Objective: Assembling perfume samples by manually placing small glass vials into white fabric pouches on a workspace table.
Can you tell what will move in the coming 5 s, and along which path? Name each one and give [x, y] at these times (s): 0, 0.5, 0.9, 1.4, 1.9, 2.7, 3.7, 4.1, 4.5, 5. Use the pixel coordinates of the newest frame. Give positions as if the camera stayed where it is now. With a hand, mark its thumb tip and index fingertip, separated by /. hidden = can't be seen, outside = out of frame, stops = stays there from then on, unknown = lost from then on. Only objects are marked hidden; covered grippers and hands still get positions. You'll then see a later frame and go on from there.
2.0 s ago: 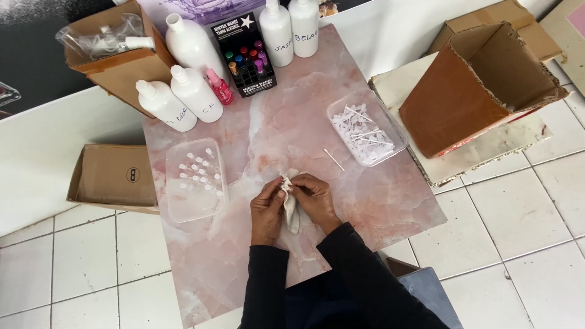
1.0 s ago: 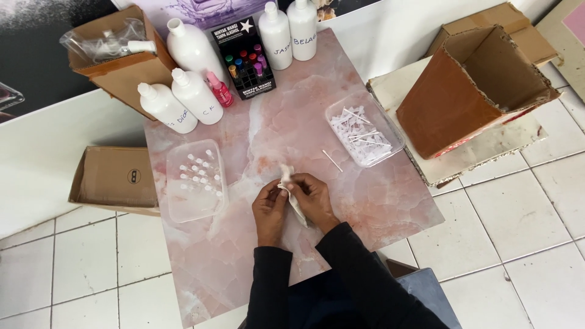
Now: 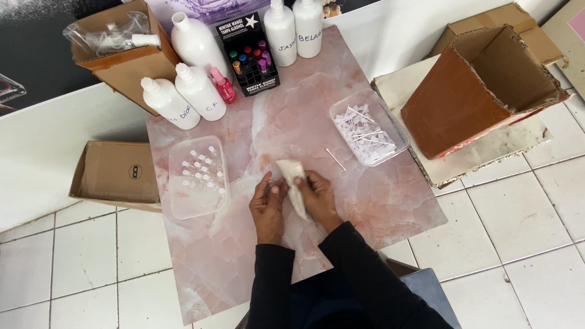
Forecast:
cream fabric cloth: [293, 186] [293, 194] [292, 190] [292, 192] [290, 202] [295, 197] [285, 194] [293, 189] [298, 195] [303, 191]
small clear glass vial: [273, 183] [280, 186] [281, 185] [284, 185] [286, 186] [286, 183] [280, 185] [277, 186] [284, 183] [283, 185]
left hand: [280, 187]/[272, 173] [286, 190]/[273, 179] [287, 187]/[286, 176] [289, 185]/[280, 178] [284, 188]/[280, 180] [290, 187]/[279, 175] [287, 188]/[281, 179] [281, 188]/[275, 179] [287, 187]/[280, 178] [286, 188]/[280, 175]
right hand: [295, 178]/[292, 175] [287, 187]/[288, 183] [286, 182]/[289, 179] [292, 179]/[287, 175] [285, 191]/[286, 181] [296, 181]/[294, 176] [289, 186]/[284, 178] [296, 182]/[290, 180] [288, 187]/[288, 187] [307, 176]/[301, 178]

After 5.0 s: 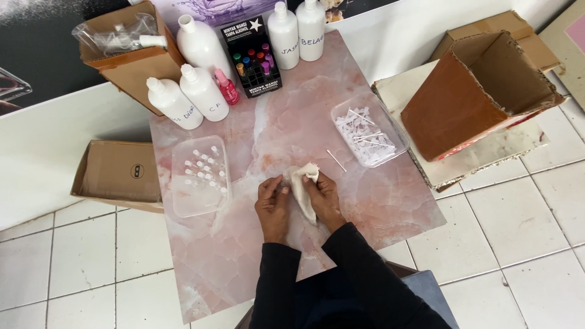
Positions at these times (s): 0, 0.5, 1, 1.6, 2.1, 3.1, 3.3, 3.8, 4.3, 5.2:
cream fabric cloth: [303, 191] [297, 199] [295, 200] [294, 198] [295, 191] [289, 189] [294, 198] [304, 197] [304, 186] [300, 193]
left hand: [287, 188]/[281, 175] [287, 188]/[278, 176] [286, 188]/[285, 178] [286, 186]/[284, 182] [279, 184]/[279, 180] [290, 189]/[286, 184] [289, 190]/[284, 178] [287, 189]/[280, 179] [292, 188]/[288, 179] [290, 192]/[289, 185]
right hand: [307, 176]/[301, 178] [291, 187]/[290, 186] [288, 189]/[291, 180] [291, 189]/[289, 179] [308, 174]/[294, 178] [292, 188]/[291, 177] [291, 187]/[290, 185] [306, 178]/[298, 174] [306, 180]/[307, 171] [299, 191]/[296, 187]

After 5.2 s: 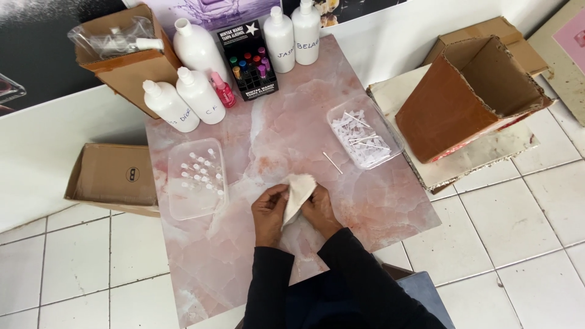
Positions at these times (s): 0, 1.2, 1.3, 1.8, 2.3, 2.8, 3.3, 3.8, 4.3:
cream fabric cloth: [297, 195] [298, 192] [295, 192] [288, 196] [292, 192] [292, 184] [277, 186] [266, 201] [266, 201]
white cotton swab: [333, 163] [333, 163] [333, 163] [333, 163] [333, 163] [333, 163] [333, 163] [328, 164] [304, 189]
left hand: [288, 194]/[287, 187] [295, 200]/[290, 189] [292, 200]/[280, 177] [280, 191]/[279, 186] [292, 196]/[289, 193] [291, 191]/[288, 186] [270, 200]/[263, 192] [282, 197]/[276, 185] [277, 197]/[275, 184]
right hand: [297, 193]/[294, 189] [294, 189]/[296, 183] [292, 188]/[293, 189] [289, 195]/[282, 190] [296, 185]/[291, 195] [293, 188]/[290, 178] [287, 179]/[281, 174] [328, 174]/[329, 174] [312, 188]/[314, 189]

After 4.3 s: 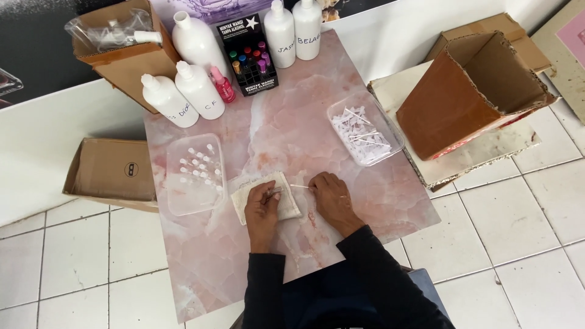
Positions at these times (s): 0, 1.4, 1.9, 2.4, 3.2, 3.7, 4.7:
cream fabric cloth: [266, 198] [266, 198] [266, 198] [263, 197] [270, 177] [280, 178] [280, 178]
small clear glass vial: [273, 192] [280, 196] [291, 196] [310, 182] [311, 177] [274, 186] [268, 184]
white cotton swab: [303, 186] [292, 195] [300, 194] [316, 183] [318, 179] [304, 181] [278, 184]
left hand: [276, 194]/[274, 181] [282, 203]/[284, 181] [297, 201]/[295, 180] [277, 208]/[282, 198] [299, 214]/[291, 202] [275, 188]/[275, 178] [273, 186]/[264, 175]
right hand: [311, 185]/[313, 187] [303, 194]/[295, 194] [305, 194]/[298, 186] [321, 182]/[316, 177] [321, 180]/[318, 174] [284, 183]/[276, 181] [289, 183]/[281, 182]

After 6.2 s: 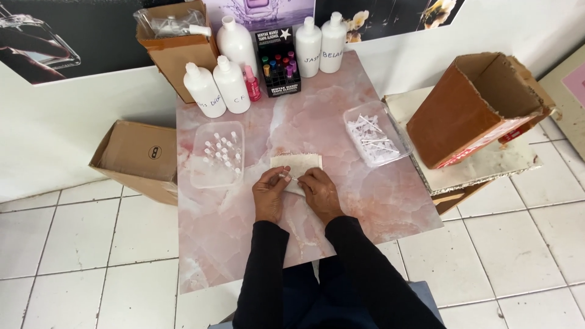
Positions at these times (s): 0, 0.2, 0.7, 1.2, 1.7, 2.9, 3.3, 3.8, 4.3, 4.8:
small clear glass vial: [284, 176] [284, 175] [286, 174] [286, 174] [288, 179] [289, 167] [289, 163] stops
white cotton swab: [295, 179] [295, 180] [294, 182] [295, 178] [299, 183] [301, 165] [301, 162] stops
left hand: [292, 178]/[284, 167] [291, 178]/[283, 166] [292, 175]/[284, 166] [288, 178]/[285, 167] [292, 182]/[285, 171] [295, 170]/[291, 162] stops
right hand: [300, 180]/[299, 180] [300, 181]/[298, 181] [298, 185]/[296, 184] [302, 182]/[298, 180] [304, 181]/[301, 183] [313, 162]/[306, 163] [314, 160]/[309, 160] [311, 156]/[307, 157] stops

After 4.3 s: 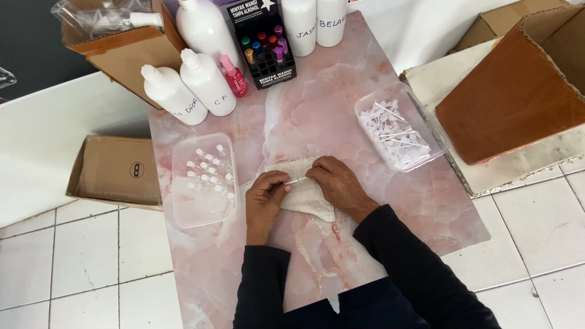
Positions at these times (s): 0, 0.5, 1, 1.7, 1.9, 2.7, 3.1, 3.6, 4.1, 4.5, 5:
small clear glass vial: [285, 183] [283, 182] [284, 182] [277, 176] [278, 177] [273, 181] [279, 181] [278, 180] [280, 182] [276, 179] [282, 175]
white cotton swab: [298, 180] [297, 179] [298, 180] [292, 170] [293, 172] [291, 176] [294, 177] [293, 177] [292, 181] [296, 175] [320, 153]
left hand: [291, 185]/[288, 177] [291, 186]/[288, 177] [290, 185]/[284, 174] [285, 180]/[277, 171] [286, 183]/[279, 173] [283, 183]/[281, 174] [275, 177]/[283, 172] [290, 187]/[277, 167] [290, 187]/[280, 168] [284, 184]/[274, 168] [284, 182]/[277, 170]
right hand: [311, 171]/[307, 176] [313, 172]/[306, 174] [311, 174]/[306, 177] [308, 169]/[302, 169] [306, 166]/[303, 168] [303, 170]/[300, 174] [306, 169]/[302, 173] [305, 172]/[303, 176] [304, 176]/[301, 178] [308, 173]/[307, 177] [315, 162]/[314, 159]

